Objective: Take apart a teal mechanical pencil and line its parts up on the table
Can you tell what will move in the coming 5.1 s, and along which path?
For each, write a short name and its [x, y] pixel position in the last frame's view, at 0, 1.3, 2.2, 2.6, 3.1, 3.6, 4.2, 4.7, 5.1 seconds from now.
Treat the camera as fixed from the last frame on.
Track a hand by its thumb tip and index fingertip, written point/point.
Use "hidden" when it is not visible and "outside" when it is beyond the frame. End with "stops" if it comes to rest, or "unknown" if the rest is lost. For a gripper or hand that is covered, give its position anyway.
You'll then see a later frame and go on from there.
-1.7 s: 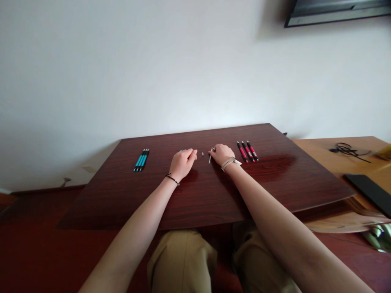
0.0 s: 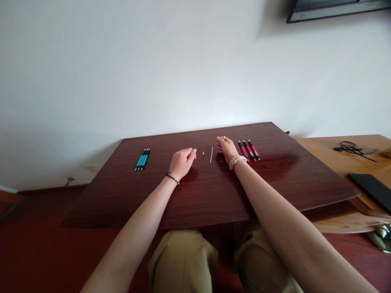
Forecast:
left hand: [195, 150]/[194, 160] [195, 150]/[194, 161] [194, 150]/[193, 160] [190, 148]/[190, 158] [190, 148]/[190, 158] [192, 149]/[191, 158] [189, 146]/[188, 158] [187, 146]/[187, 157] [186, 145]/[186, 156]
right hand: [216, 136]/[218, 142] [223, 143]/[222, 143] [217, 154]/[219, 153] [220, 153]/[222, 152] [231, 140]/[230, 139] [224, 142]/[218, 141] [190, 153]/[191, 152] [196, 148]/[197, 160] [191, 146]/[196, 160]

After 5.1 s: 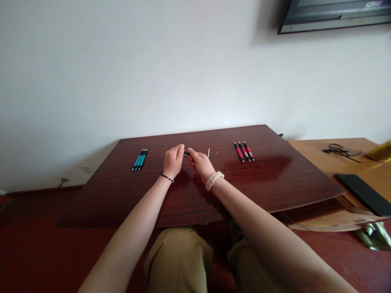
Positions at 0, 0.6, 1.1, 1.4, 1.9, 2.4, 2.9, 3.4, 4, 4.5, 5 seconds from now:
black pencil grip section: [188, 154] [189, 153] [187, 153] [189, 153] [189, 155] [189, 155] [196, 154] [208, 148] [225, 142] [222, 144] [223, 151]
right hand: [188, 147]/[192, 161] [184, 154]/[187, 155] [187, 149]/[187, 156] [184, 158]/[191, 148] [188, 149]/[189, 161] [186, 153]/[189, 159] [194, 151]/[194, 152] [208, 146]/[206, 147] [221, 145]/[224, 140] [219, 149]/[223, 140] [222, 156]/[223, 149]

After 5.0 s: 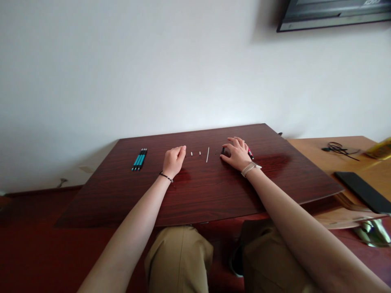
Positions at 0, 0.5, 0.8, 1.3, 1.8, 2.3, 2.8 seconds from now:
left hand: [184, 148]/[180, 159] [185, 148]/[180, 159] [185, 148]/[180, 159] [184, 147]/[180, 158] [184, 146]/[178, 156] [171, 139]/[171, 143] [163, 159]/[164, 157]
right hand: [221, 155]/[223, 148] [223, 154]/[224, 148] [223, 155]/[223, 148] [231, 146]/[229, 143] [230, 152]/[229, 151] stops

